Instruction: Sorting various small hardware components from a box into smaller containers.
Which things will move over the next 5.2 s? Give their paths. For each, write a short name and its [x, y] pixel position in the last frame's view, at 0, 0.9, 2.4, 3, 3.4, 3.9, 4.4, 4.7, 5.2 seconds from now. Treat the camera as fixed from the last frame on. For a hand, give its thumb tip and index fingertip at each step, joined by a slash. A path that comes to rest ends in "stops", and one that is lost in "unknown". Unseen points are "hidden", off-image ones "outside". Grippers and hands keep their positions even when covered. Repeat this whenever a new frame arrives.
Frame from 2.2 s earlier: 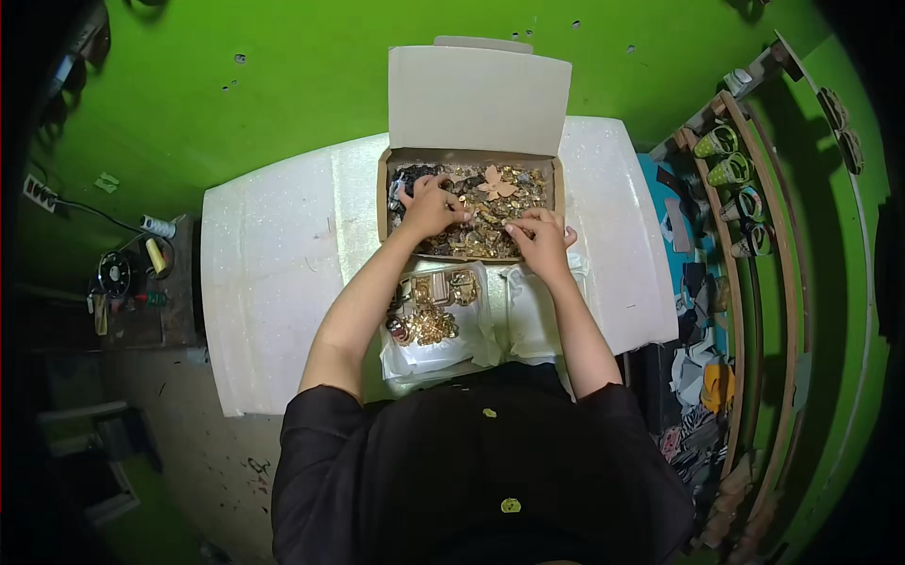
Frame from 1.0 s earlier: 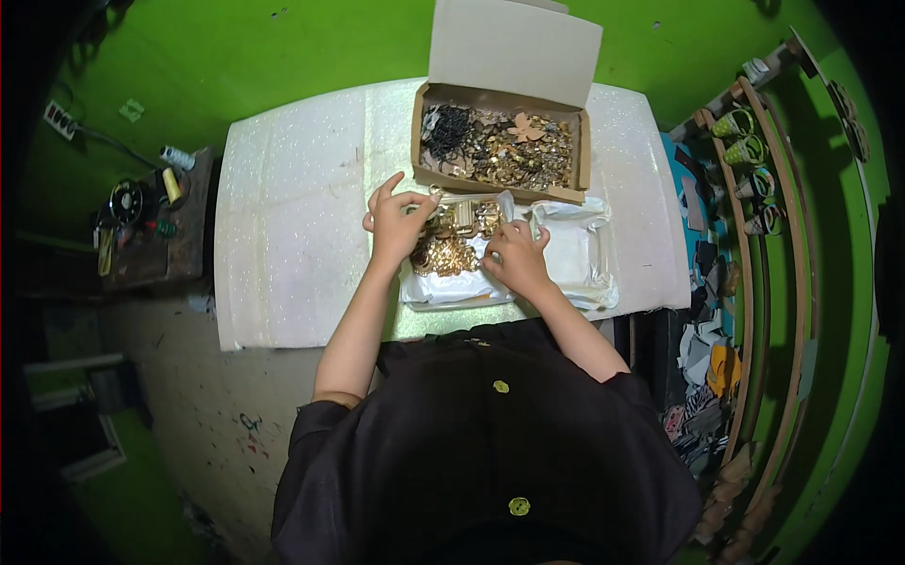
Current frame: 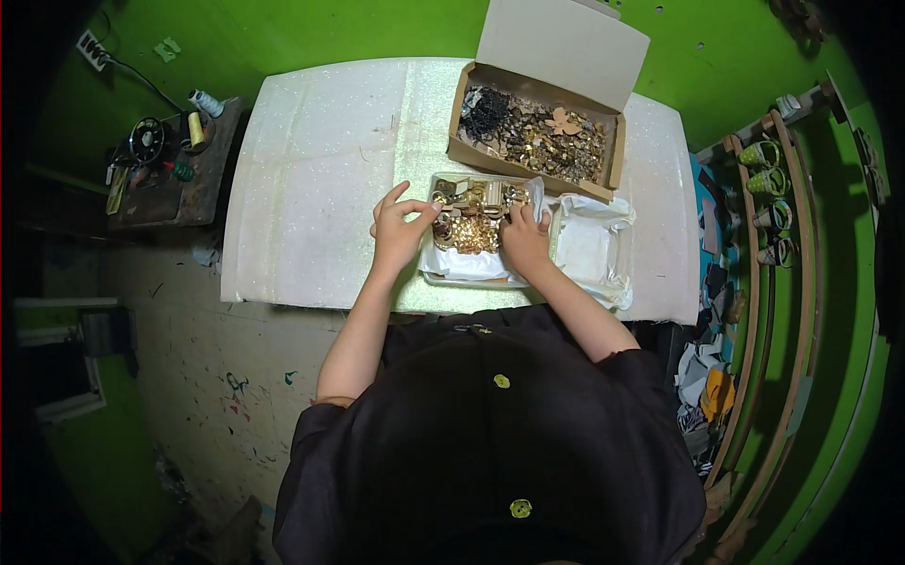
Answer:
small gold buckle: [438, 205] [462, 206] hidden hidden hidden hidden hidden hidden hidden
left hand: [438, 210]/[433, 211] [460, 207]/[452, 207] [446, 178]/[433, 159] [445, 188]/[433, 171] [446, 177]/[437, 158] [470, 192]/[474, 166] [471, 195]/[476, 168] [468, 194]/[476, 167] [483, 153]/[483, 129]
right hand: [511, 235]/[510, 235] [534, 199]/[539, 182] [526, 220]/[526, 209] [514, 199]/[510, 192] [539, 179]/[539, 175] [544, 158]/[536, 145] [533, 155]/[534, 140] [542, 160]/[542, 148] [565, 178]/[563, 138]

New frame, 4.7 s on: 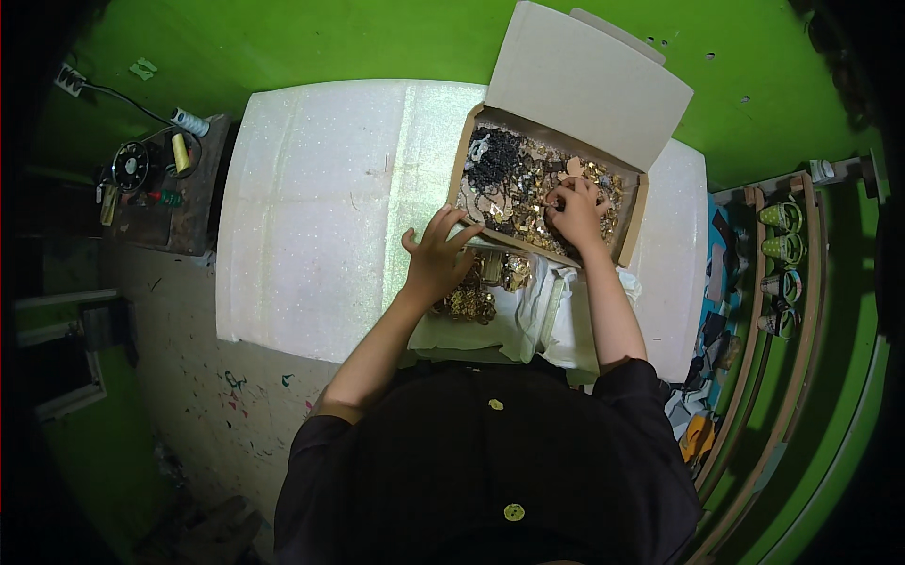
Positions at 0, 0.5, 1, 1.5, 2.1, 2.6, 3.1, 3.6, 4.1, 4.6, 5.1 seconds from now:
left hand: [467, 256]/[478, 230] [486, 215]/[489, 187] [479, 187]/[476, 147] [473, 191]/[472, 148] [460, 192]/[463, 147] [460, 194]/[464, 150] [490, 180]/[490, 179] [492, 175]/[493, 174] [487, 186]/[488, 176] [492, 176]/[495, 176] [480, 178]/[479, 170]
right hand: [552, 213]/[553, 199] [574, 235]/[578, 191] [538, 207]/[549, 167] [492, 166]/[499, 138] [584, 204]/[583, 191] [511, 192]/[506, 187] [519, 198]/[515, 190] [516, 199]/[523, 192] [545, 188]/[546, 194] [521, 194]/[523, 180] [505, 191]/[503, 179]

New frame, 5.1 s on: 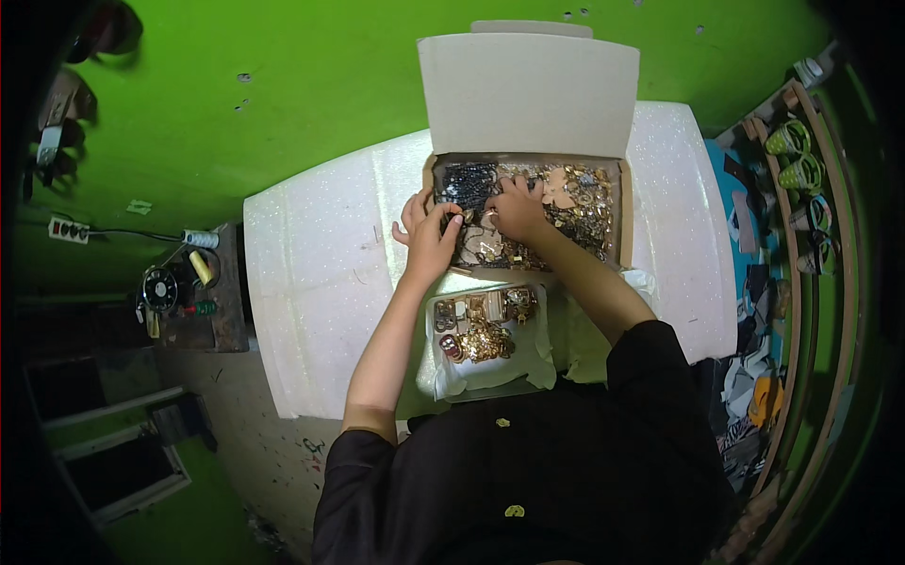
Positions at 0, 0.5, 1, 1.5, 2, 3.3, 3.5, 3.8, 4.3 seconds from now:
small gold stud: [460, 216] [451, 201] [458, 200] [466, 208] [464, 190] [471, 357] [485, 349] hidden hidden
small gold clasp: hidden hidden [513, 216] [481, 210] [489, 194] [532, 284] hidden hidden hidden
left hand: [460, 223]/[457, 215] [446, 203]/[436, 194] [458, 209]/[455, 205] [465, 213]/[463, 210] [461, 201]/[458, 195] [473, 367]/[467, 359] [490, 359]/[482, 353] [501, 332]/[493, 328] [438, 334]/[426, 321]
right hand: [495, 221]/[490, 211] [499, 208]/[502, 205] [520, 226]/[522, 227] [481, 216]/[482, 214] [491, 206]/[495, 202] [534, 289]/[539, 279] [546, 302]/[550, 289] [554, 325]/[560, 309] [559, 340]/[564, 322]

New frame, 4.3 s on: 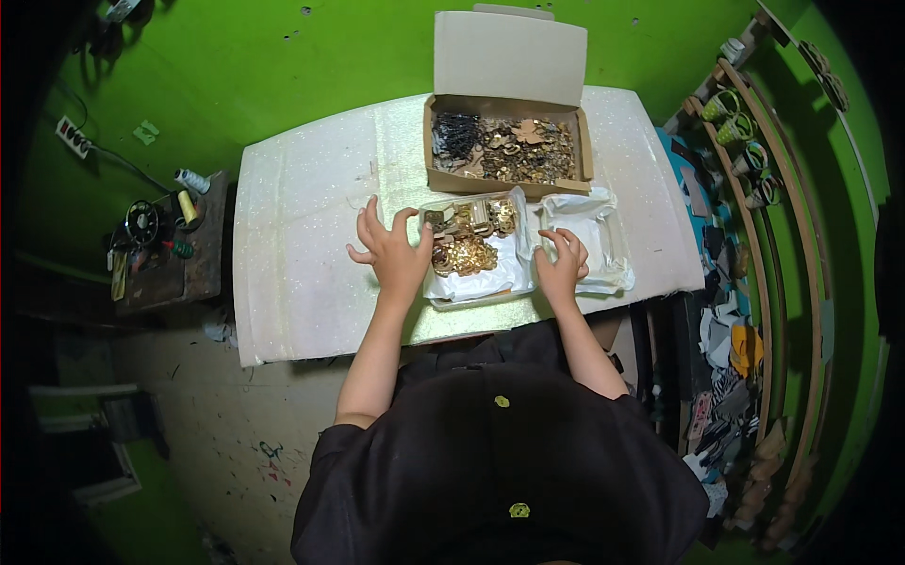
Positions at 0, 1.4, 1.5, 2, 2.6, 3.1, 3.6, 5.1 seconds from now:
small gold metal fitting: hidden hidden hidden hidden [497, 174] [496, 208] hidden hidden
left hand: [428, 232]/[417, 221] [517, 232]/[502, 196] [514, 234]/[498, 196] [511, 238]/[496, 197] [491, 214]/[476, 199] [491, 234]/[470, 213] [480, 228]/[466, 206] [404, 249]/[377, 231]
right hand: [538, 254]/[541, 237] [531, 164]/[523, 142] [514, 161]/[502, 142] [480, 188]/[463, 183] [500, 177]/[498, 173] [514, 214]/[504, 206] [541, 174]/[534, 159] [510, 180]/[510, 179]

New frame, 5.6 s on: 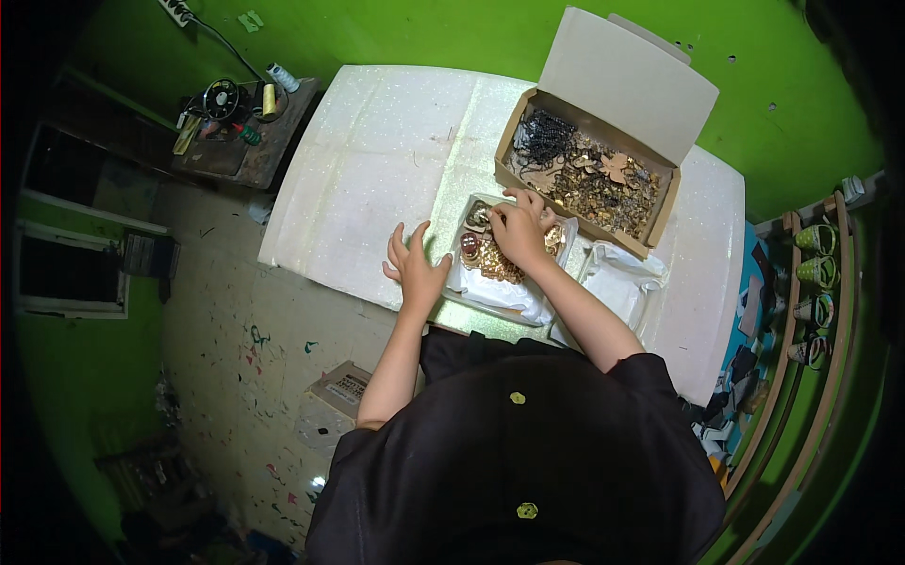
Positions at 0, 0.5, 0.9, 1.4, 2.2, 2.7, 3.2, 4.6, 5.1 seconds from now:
small gold metal piece: hidden hidden hidden hidden hidden hidden [563, 173] [565, 211] [551, 230]
left hand: [449, 262]/[426, 227] [474, 239]/[471, 216] [536, 221]/[529, 184] [530, 232]/[531, 205] [540, 195]/[542, 188] [536, 199]/[539, 192] [553, 184]/[559, 176] [559, 218]/[560, 210] [534, 232]/[546, 232]
right hand: [490, 222]/[492, 222] [535, 214]/[540, 197] [662, 206]/[673, 196] [615, 206]/[616, 176] [607, 196]/[609, 178] [587, 208]/[586, 190] [592, 199]/[595, 195] [617, 230]/[625, 214] [612, 248]/[620, 232]

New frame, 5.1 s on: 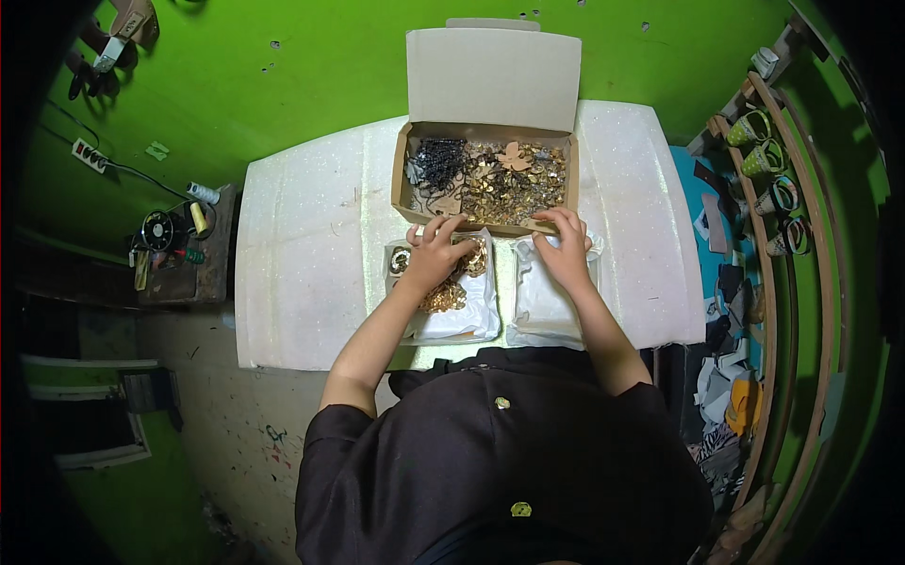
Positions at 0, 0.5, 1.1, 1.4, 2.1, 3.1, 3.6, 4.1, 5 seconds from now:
tan leaf-shaped ornament: [512, 157] [512, 157] [512, 163] [497, 158] [506, 164] [487, 182] stops
small gold ornament: hidden hidden hidden hidden hidden hidden hidden [533, 173] [400, 272]
small silver metal fitting: hidden hidden hidden hidden hidden [548, 179] [551, 168] [568, 178] [524, 241]
left hand: [460, 254]/[471, 250] [463, 220]/[467, 195] [511, 230]/[528, 176] [486, 203]/[496, 177] [501, 177]/[485, 165] [475, 191]/[461, 180] [510, 200]/[501, 183] [535, 189]/[527, 177] [400, 276]/[396, 273]
right hand: [536, 240]/[537, 221] [544, 223]/[540, 204] [548, 214]/[537, 176] [547, 198]/[540, 167] [561, 173]/[567, 154] [552, 184]/[552, 183] [564, 186]/[552, 172] [573, 192]/[570, 187] [528, 241]/[531, 236]

